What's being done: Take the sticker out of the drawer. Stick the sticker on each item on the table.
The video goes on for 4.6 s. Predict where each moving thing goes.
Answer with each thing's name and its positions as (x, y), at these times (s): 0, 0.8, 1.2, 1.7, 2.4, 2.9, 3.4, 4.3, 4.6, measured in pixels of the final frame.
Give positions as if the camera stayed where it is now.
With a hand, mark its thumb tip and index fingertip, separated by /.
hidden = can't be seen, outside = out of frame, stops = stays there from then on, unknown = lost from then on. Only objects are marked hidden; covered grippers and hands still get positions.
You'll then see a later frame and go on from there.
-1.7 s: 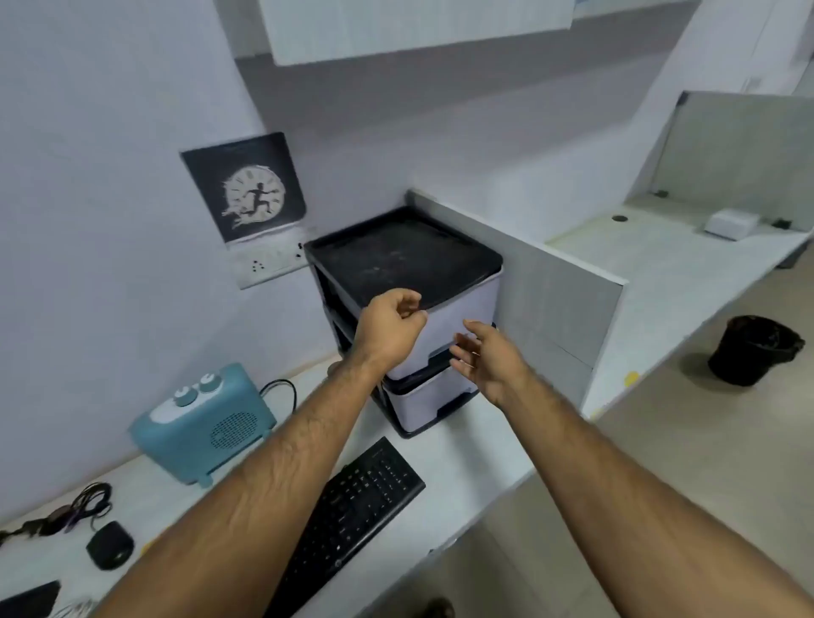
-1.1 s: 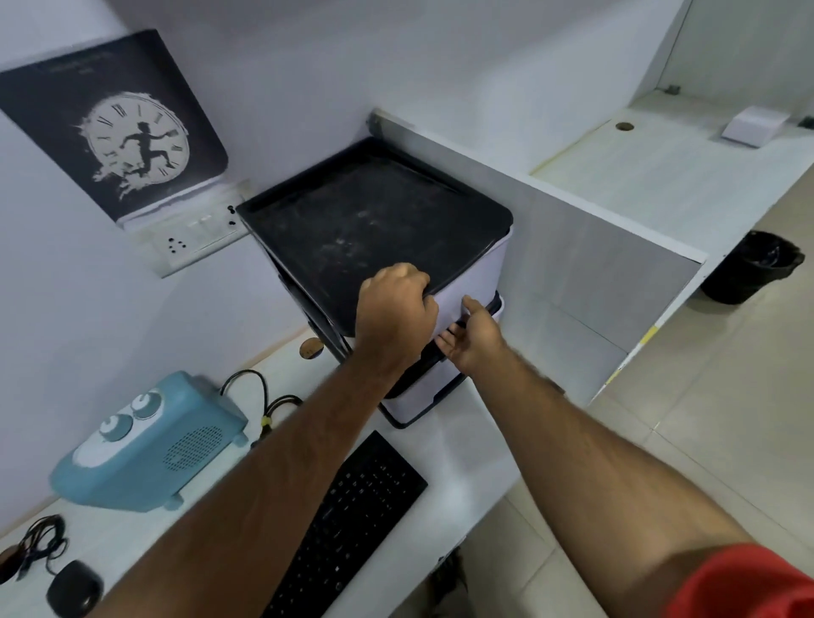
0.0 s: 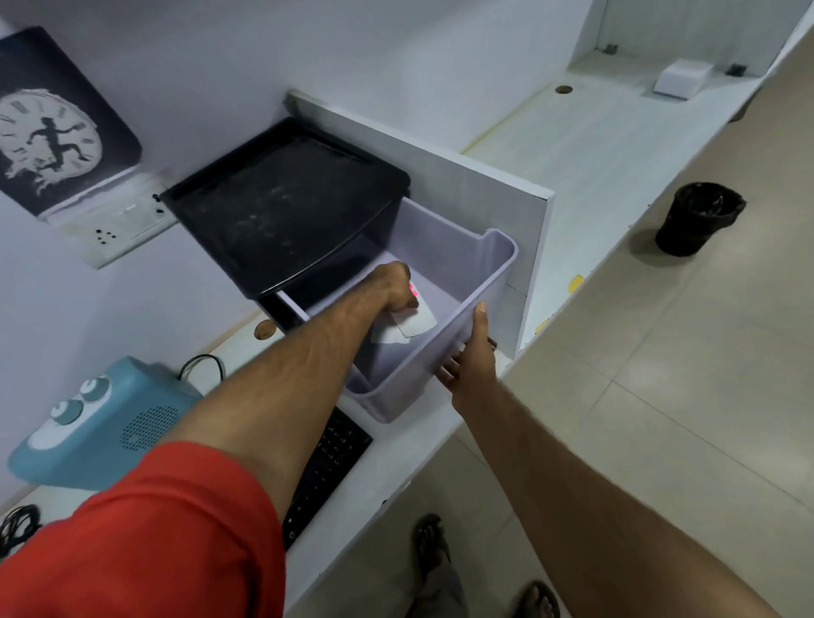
lavender plastic drawer: (430, 319) (429, 321) (421, 315) (373, 283) (361, 277) (355, 258) (355, 258) hidden hidden
white sheet of pink stickers: (410, 317) (407, 327) (394, 315) (261, 225) (246, 239) (203, 495) outside outside outside
left hand: (416, 309)/(403, 287) (412, 294)/(415, 292) (384, 274)/(387, 271) (247, 240)/(237, 232) (237, 262)/(227, 259) (196, 533)/(182, 526) outside outside outside
right hand: (479, 304)/(454, 326) (478, 305)/(451, 326) (453, 312)/(445, 327) (362, 287)/(389, 278) (338, 281)/(344, 279) (229, 480)/(224, 473) outside outside outside

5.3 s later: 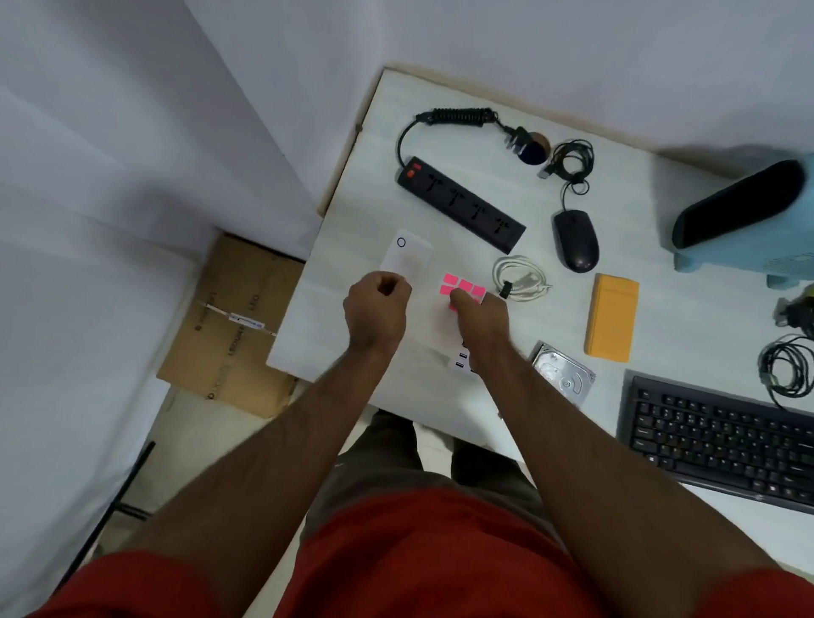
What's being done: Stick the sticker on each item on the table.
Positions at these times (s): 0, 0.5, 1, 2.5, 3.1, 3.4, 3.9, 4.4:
white sheet of pink stickers: (453, 303) (440, 285) (437, 281) (434, 283) (433, 283) (450, 295) (496, 333) (514, 375)
left hand: (400, 281)/(403, 283) (390, 274)/(389, 270) (396, 276)/(399, 276) (434, 294)/(393, 276) (434, 298)/(397, 280) (406, 307)/(407, 287) (490, 345)/(483, 333) (503, 391)/(498, 369)
right hand: (451, 293)/(446, 298) (438, 270)/(437, 255) (432, 270)/(423, 255) (428, 270)/(424, 250) (429, 271)/(429, 248) (451, 288)/(447, 293) (499, 342)/(484, 345) (514, 379)/(504, 377)

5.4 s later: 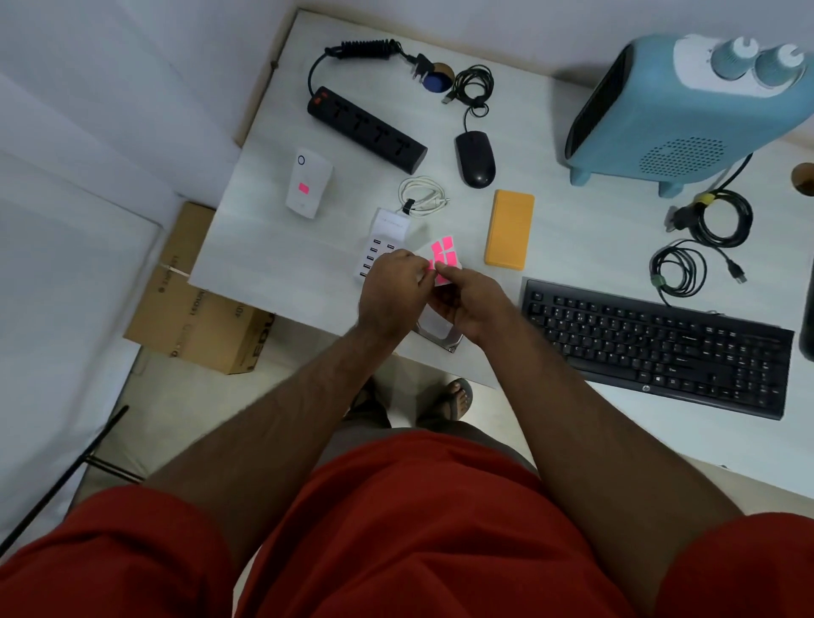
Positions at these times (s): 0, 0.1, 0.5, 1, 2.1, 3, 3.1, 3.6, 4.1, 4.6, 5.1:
white sheet of pink stickers: (438, 259) (440, 261) (454, 289) (489, 334) (491, 345) (486, 346) (486, 347) (486, 347) (485, 347) (474, 314) (419, 266)
left hand: (431, 266)/(425, 274) (433, 269)/(429, 280) (441, 287)/(437, 292) (436, 306)/(434, 311) (446, 332)/(437, 325) (450, 338)/(439, 321) (449, 338)/(438, 324) (449, 336)/(435, 317) (443, 341)/(438, 318) (466, 322)/(457, 303) (421, 284)/(416, 275)
right hand: (435, 268)/(431, 272) (439, 272)/(436, 275) (460, 290)/(459, 292) (493, 323)/(496, 339) (493, 336)/(499, 351) (488, 336)/(493, 349) (487, 335)/(492, 348) (486, 336)/(490, 348) (487, 333)/(488, 343) (475, 316)/(463, 316) (428, 281)/(424, 279)

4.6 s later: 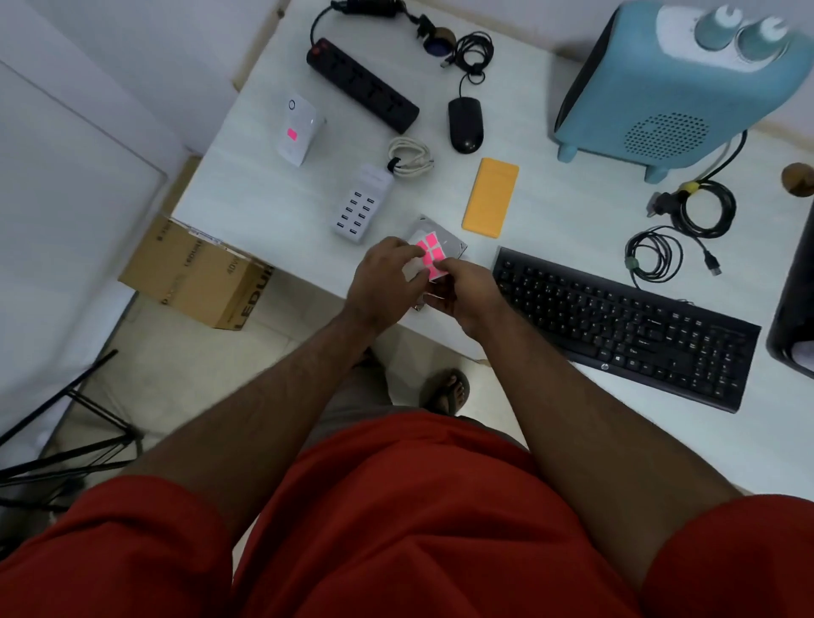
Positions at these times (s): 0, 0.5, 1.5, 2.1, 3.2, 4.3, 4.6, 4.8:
white sheet of pink stickers: (429, 256) (393, 214) (405, 222) (421, 248) stops
white multi-port USB charger with cord: (362, 204) (362, 204) (362, 204) (362, 204) (362, 192) (363, 140) (367, 144) (369, 144)
small pink sticker: hidden hidden hidden (413, 244) hidden hidden hidden (342, 142)
left hand: (425, 270)/(420, 253) (386, 228)/(384, 222) (400, 234)/(398, 241) (413, 241)/(407, 251) (319, 170)/(320, 177) (326, 126)/(315, 134) (337, 144)/(329, 152) (338, 147)/(338, 151)
right hand: (437, 267)/(426, 267) (396, 230)/(392, 227) (408, 243)/(411, 229) (426, 265)/(430, 259) (338, 187)/(397, 180) (366, 128)/(353, 120) (368, 130)/(361, 126) (372, 130)/(366, 125)

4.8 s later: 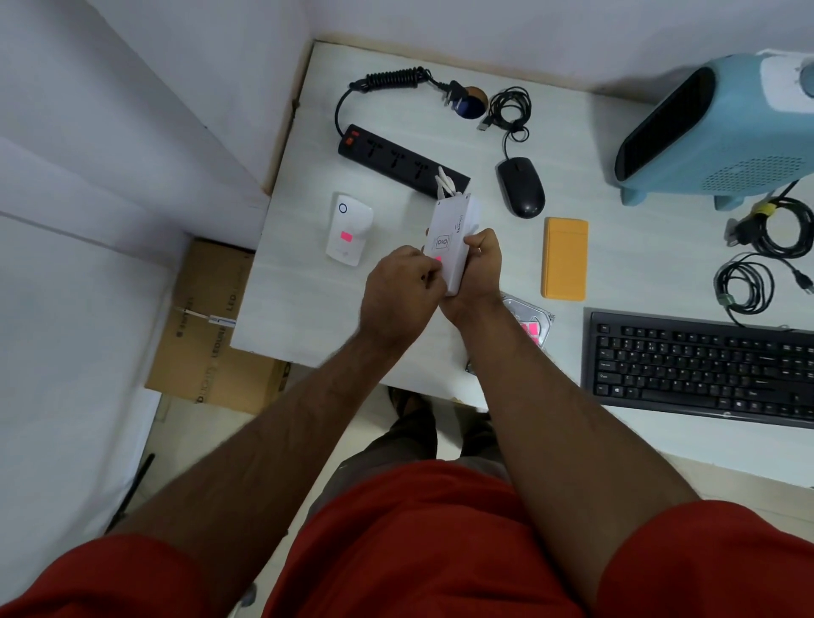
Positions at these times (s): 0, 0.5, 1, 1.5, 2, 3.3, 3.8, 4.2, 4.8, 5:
white sheet of pink stickers: (525, 333) (525, 333) (525, 333) (525, 333) (525, 333) (532, 339) (513, 298) (506, 309) (499, 345) (498, 352)
white multi-port USB charger with cord: (449, 243) (454, 244) (449, 264) (431, 287) (422, 297) stops
small pink sticker: (438, 260) (444, 258) (437, 283) hidden hidden hidden hidden hidden hidden hidden
left hand: (436, 268)/(432, 268) (422, 279)/(435, 255) (406, 302)/(425, 288) (410, 302)/(414, 285) (405, 306)/(404, 298) (531, 334)/(527, 328) (515, 307)/(510, 295) (499, 309)/(501, 313) (510, 318)/(508, 322) (522, 317)/(520, 321)
right hand: (464, 239)/(439, 223) (469, 241)/(443, 223) (462, 262)/(445, 244) (415, 289)/(438, 266) (436, 298)/(446, 282) (544, 336)/(541, 337) (517, 300)/(512, 306) (514, 309)/(513, 315) (530, 336)/(524, 341) (533, 339)/(539, 335)

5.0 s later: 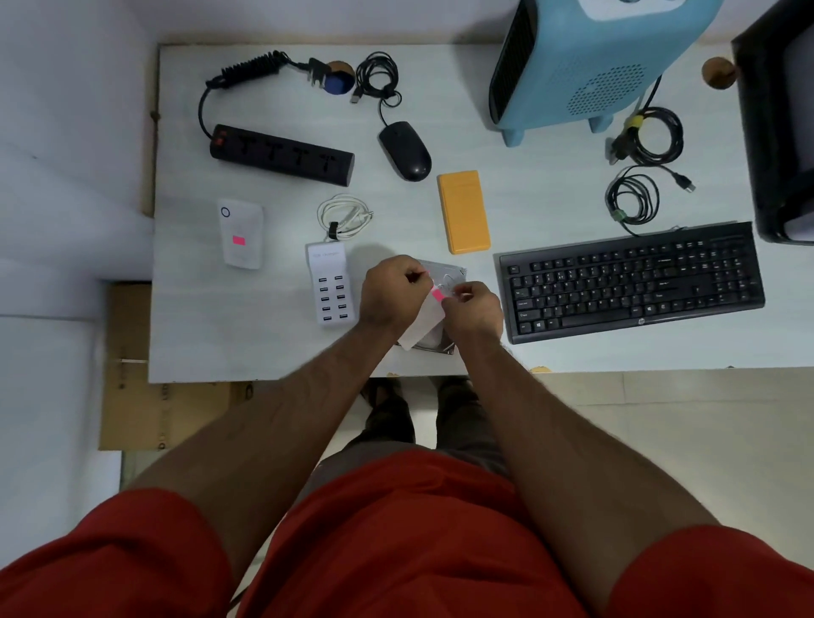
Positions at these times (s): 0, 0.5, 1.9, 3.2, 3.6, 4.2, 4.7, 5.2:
orange power bank: (463, 212) (463, 201) (464, 190) (475, 162) (479, 180) (474, 190) (468, 199) (468, 204)
small pink sticker: hidden hidden hidden (471, 172) (474, 190) hidden hidden hidden
left hand: (423, 277)/(424, 282) (440, 219)/(439, 224) (419, 194)/(421, 195) (451, 182)/(462, 166) (456, 206)/(469, 191) (443, 216)/(451, 206) (419, 256)/(421, 249) (411, 298)/(395, 283)
right hand: (445, 297)/(452, 291) (453, 221)/(478, 205) (478, 171)/(447, 181) (496, 140)/(445, 158) (503, 158)/(457, 172) (466, 186)/(478, 194) (447, 237)/(471, 213) (437, 294)/(445, 274)

